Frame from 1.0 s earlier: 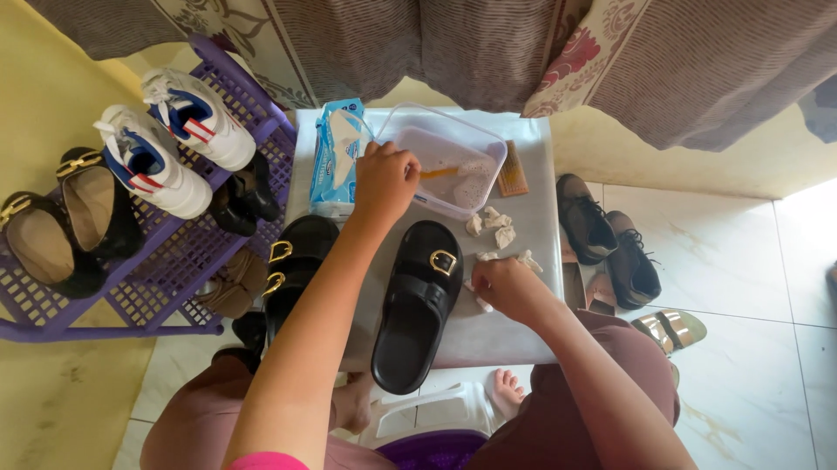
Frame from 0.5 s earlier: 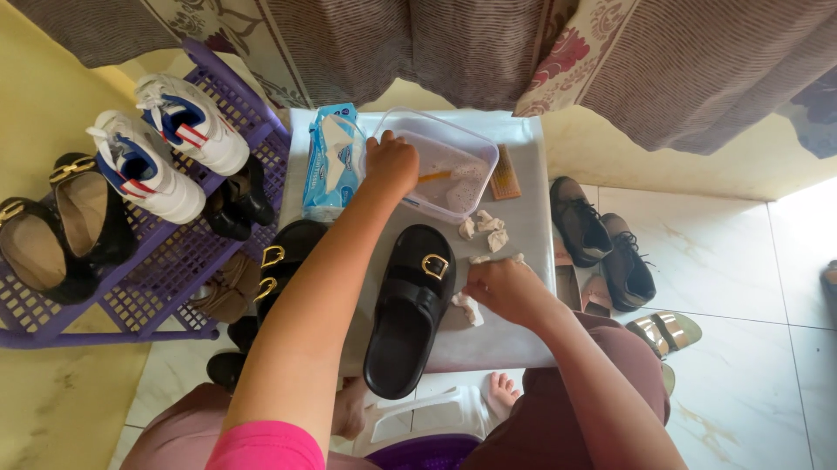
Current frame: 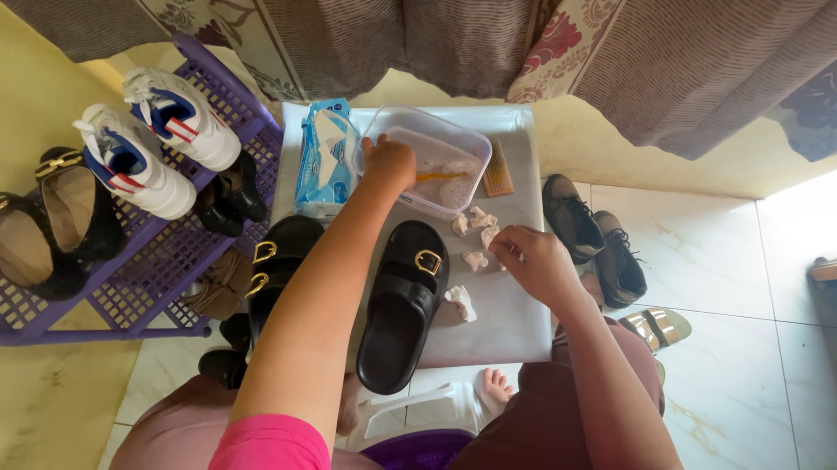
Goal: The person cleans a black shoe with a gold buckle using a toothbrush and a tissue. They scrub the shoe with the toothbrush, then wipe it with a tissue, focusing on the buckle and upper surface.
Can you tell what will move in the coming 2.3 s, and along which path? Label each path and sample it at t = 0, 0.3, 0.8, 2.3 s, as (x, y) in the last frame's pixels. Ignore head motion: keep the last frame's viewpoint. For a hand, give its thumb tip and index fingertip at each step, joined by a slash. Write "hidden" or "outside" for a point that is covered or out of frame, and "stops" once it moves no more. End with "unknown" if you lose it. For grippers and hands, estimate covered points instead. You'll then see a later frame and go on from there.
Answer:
orange toothbrush: (439, 176) (439, 176) (452, 205) (473, 217)
left hand: (395, 179)/(403, 173) (415, 183)/(416, 179) (443, 209)/(437, 200) (470, 237)/(470, 250)
right hand: (497, 249)/(497, 247) (525, 243)/(518, 238) (483, 267)/(480, 252) (481, 250)/(486, 238)

